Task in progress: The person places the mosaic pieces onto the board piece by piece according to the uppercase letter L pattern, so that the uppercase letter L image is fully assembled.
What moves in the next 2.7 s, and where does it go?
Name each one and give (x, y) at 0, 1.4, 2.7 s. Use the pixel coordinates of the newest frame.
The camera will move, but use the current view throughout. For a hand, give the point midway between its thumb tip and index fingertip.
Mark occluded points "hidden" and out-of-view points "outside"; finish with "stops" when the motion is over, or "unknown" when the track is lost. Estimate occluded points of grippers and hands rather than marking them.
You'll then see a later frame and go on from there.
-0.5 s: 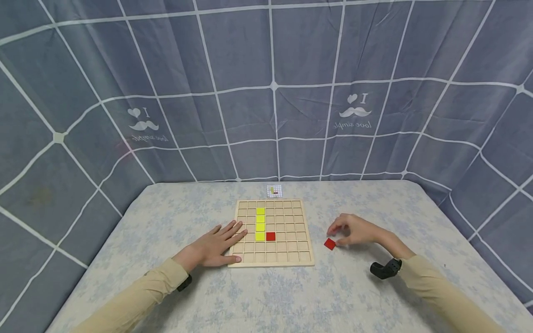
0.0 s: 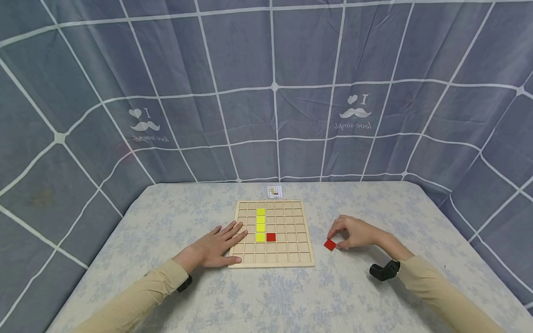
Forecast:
red square mosaic tile: (330, 245) (310, 230) (282, 236)
right hand: (330, 244) (312, 233) (283, 238)

